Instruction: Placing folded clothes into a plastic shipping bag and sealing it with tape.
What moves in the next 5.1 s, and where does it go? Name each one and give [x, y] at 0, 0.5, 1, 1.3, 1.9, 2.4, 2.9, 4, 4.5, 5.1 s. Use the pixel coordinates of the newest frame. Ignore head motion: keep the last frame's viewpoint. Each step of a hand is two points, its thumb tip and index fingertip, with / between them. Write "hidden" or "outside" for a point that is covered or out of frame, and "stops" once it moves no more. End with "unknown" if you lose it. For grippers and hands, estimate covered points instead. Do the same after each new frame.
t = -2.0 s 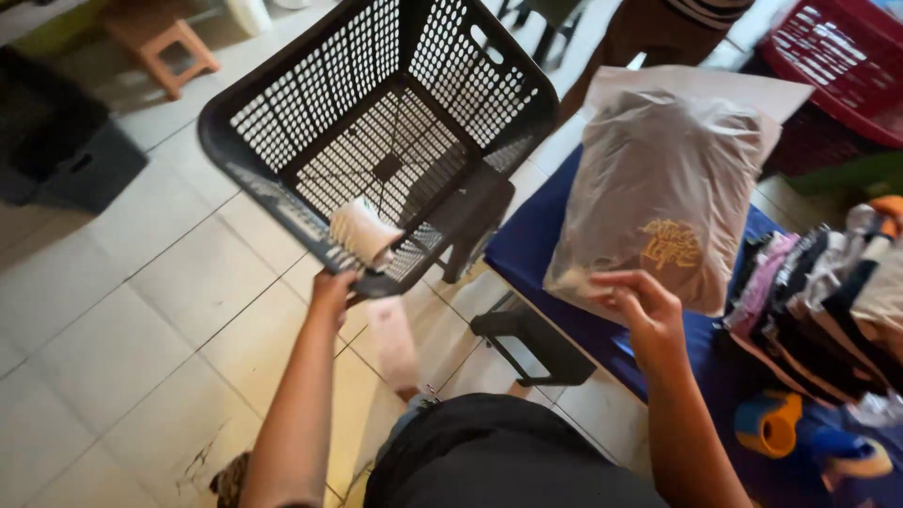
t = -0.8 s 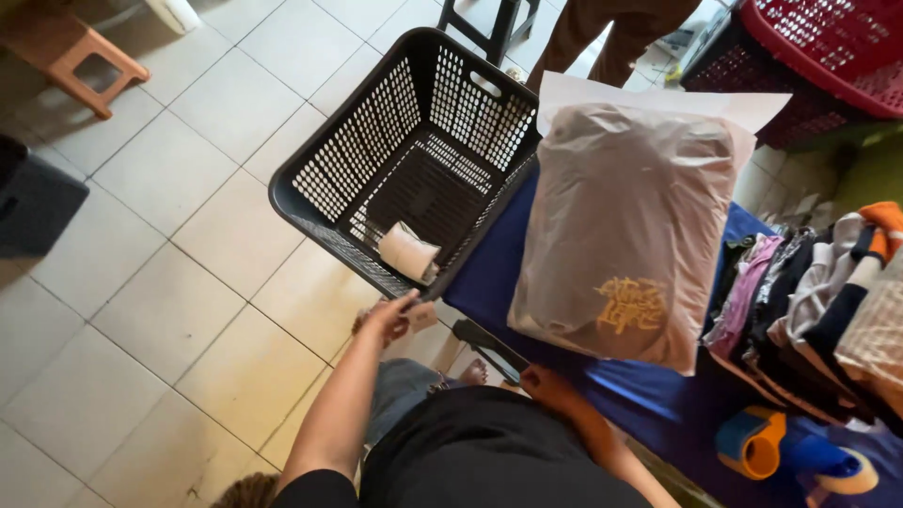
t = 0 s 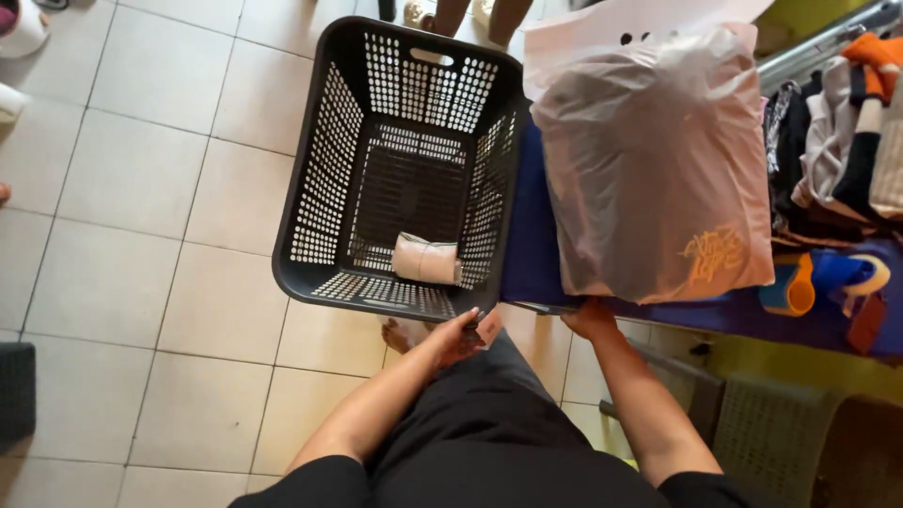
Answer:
black perforated laundry basket: [402, 172] [412, 164] [400, 156] [387, 144] [400, 152] [380, 152] [384, 146] [415, 129] stops
translucent plastic bag of clothes: [652, 155] [652, 155] [652, 155] [652, 155] [652, 155] [652, 155] [652, 155] [652, 155] [640, 129] [612, 124]
paper receipt with QR code: [488, 329] [476, 318] [449, 311] [449, 292] [469, 296] [466, 302] [463, 309] [509, 313] [684, 288] [684, 262]
left hand: [477, 309]/[485, 324] [467, 303]/[475, 318] [443, 296]/[450, 302] [443, 278]/[449, 282] [464, 283]/[469, 288] [459, 292]/[464, 298] [445, 288]/[454, 290] [503, 293]/[500, 291] [579, 49]/[560, 42] [534, 70]/[542, 53]
right hand: [559, 307]/[570, 291] [558, 305]/[586, 283] [553, 313]/[598, 296] [558, 311]/[588, 291] [560, 313]/[590, 292] [549, 310]/[575, 292] [465, 253]/[476, 261] [512, 309]/[511, 299] [688, 292]/[685, 288] [700, 260]/[707, 270]

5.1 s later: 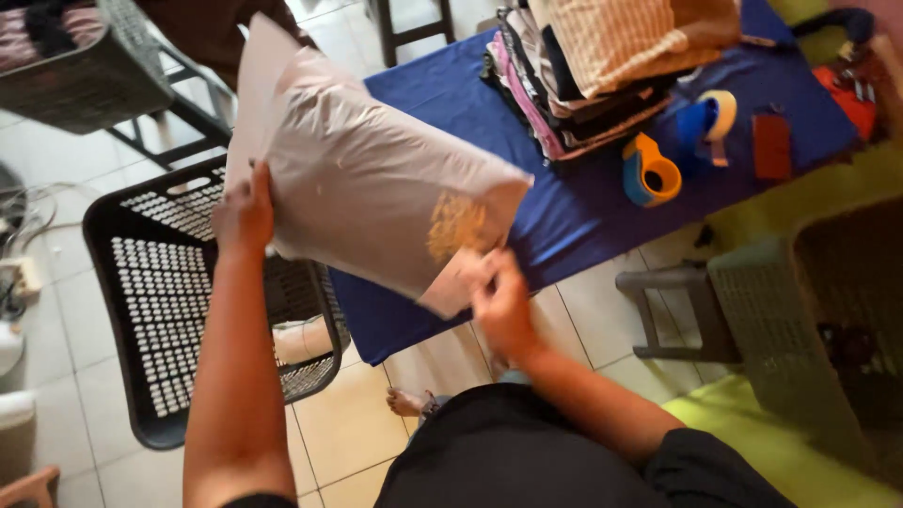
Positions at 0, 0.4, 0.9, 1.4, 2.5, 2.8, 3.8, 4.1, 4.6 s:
translucent plastic bag of clothes: [370, 176] [398, 224] [413, 220] [405, 209] [409, 186] stops
paper receipt with QR code: [456, 282] [449, 108] [369, 192] [387, 187] [456, 235] [468, 272] [453, 251] [443, 238] [437, 235]
left hand: [263, 187]/[265, 167] [380, 308]/[377, 316] [319, 315]/[320, 323] [312, 330]/[310, 327] [379, 275]/[348, 257] [462, 286]/[443, 276] [453, 268]/[443, 274] [449, 264]/[444, 269] [445, 260]/[440, 270]
right hand: [470, 270]/[481, 276] [462, 82]/[472, 76] [364, 153]/[382, 154] [368, 155]/[380, 152] [463, 211]/[472, 206] [464, 241]/[463, 231] [430, 179]/[436, 175] [418, 166]/[425, 161] [414, 163]/[432, 159]

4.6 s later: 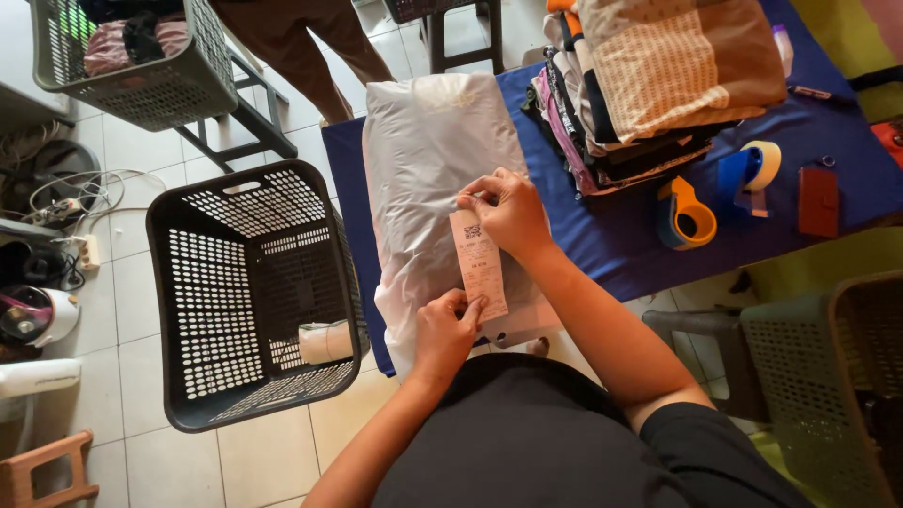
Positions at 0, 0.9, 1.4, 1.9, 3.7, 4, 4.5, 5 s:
paper receipt with QR code: [478, 264] [477, 262] [487, 257] [501, 263] [468, 299] stops
left hand: [485, 299]/[479, 307] [482, 304]/[480, 316] [481, 306]/[476, 323] [486, 328]/[484, 338] [435, 409]/[434, 407] [490, 463]/[487, 469] [547, 476]/[539, 490] [548, 469]/[542, 479]
right hand: [461, 200]/[479, 197] [453, 196]/[482, 181] [451, 195]/[478, 173] [628, 232]/[632, 239] [864, 239]/[864, 240] [815, 150]/[818, 144] unknown

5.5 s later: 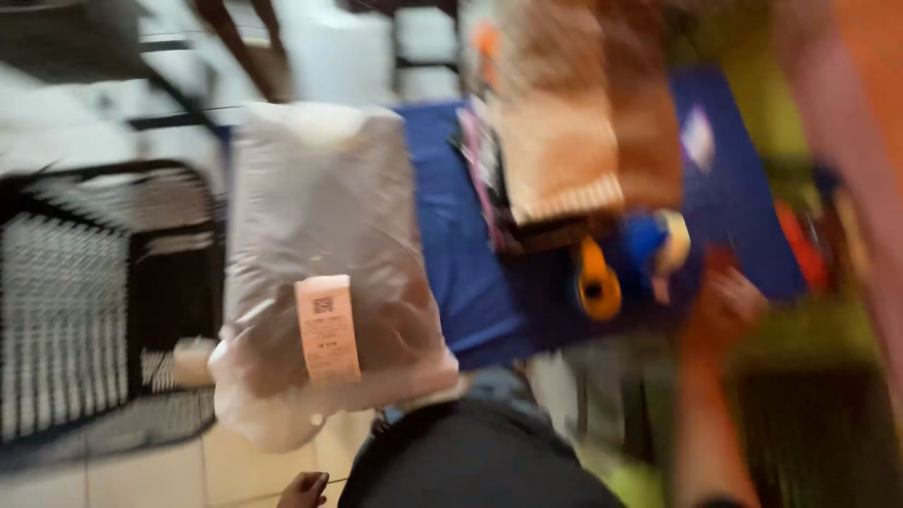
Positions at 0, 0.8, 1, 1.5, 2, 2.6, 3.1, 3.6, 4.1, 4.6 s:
black perforated laundry basket: [106, 310] [106, 310] [106, 310] [106, 310] [106, 310] [106, 310] [106, 310] outside outside outside
black and white marker pen: hidden [670, 339] [678, 305] [671, 293] [654, 310] [608, 347] [570, 378] [561, 455] [589, 453] [619, 413]
right hand: [652, 262]/[646, 252] [661, 327]/[665, 334] [665, 302]/[668, 302] [653, 284]/[651, 283] [643, 294]/[643, 292] [621, 307]/[636, 303] [558, 369]/[564, 380] [555, 448]/[565, 454] [580, 446]/[591, 448] [604, 410]/[616, 411]

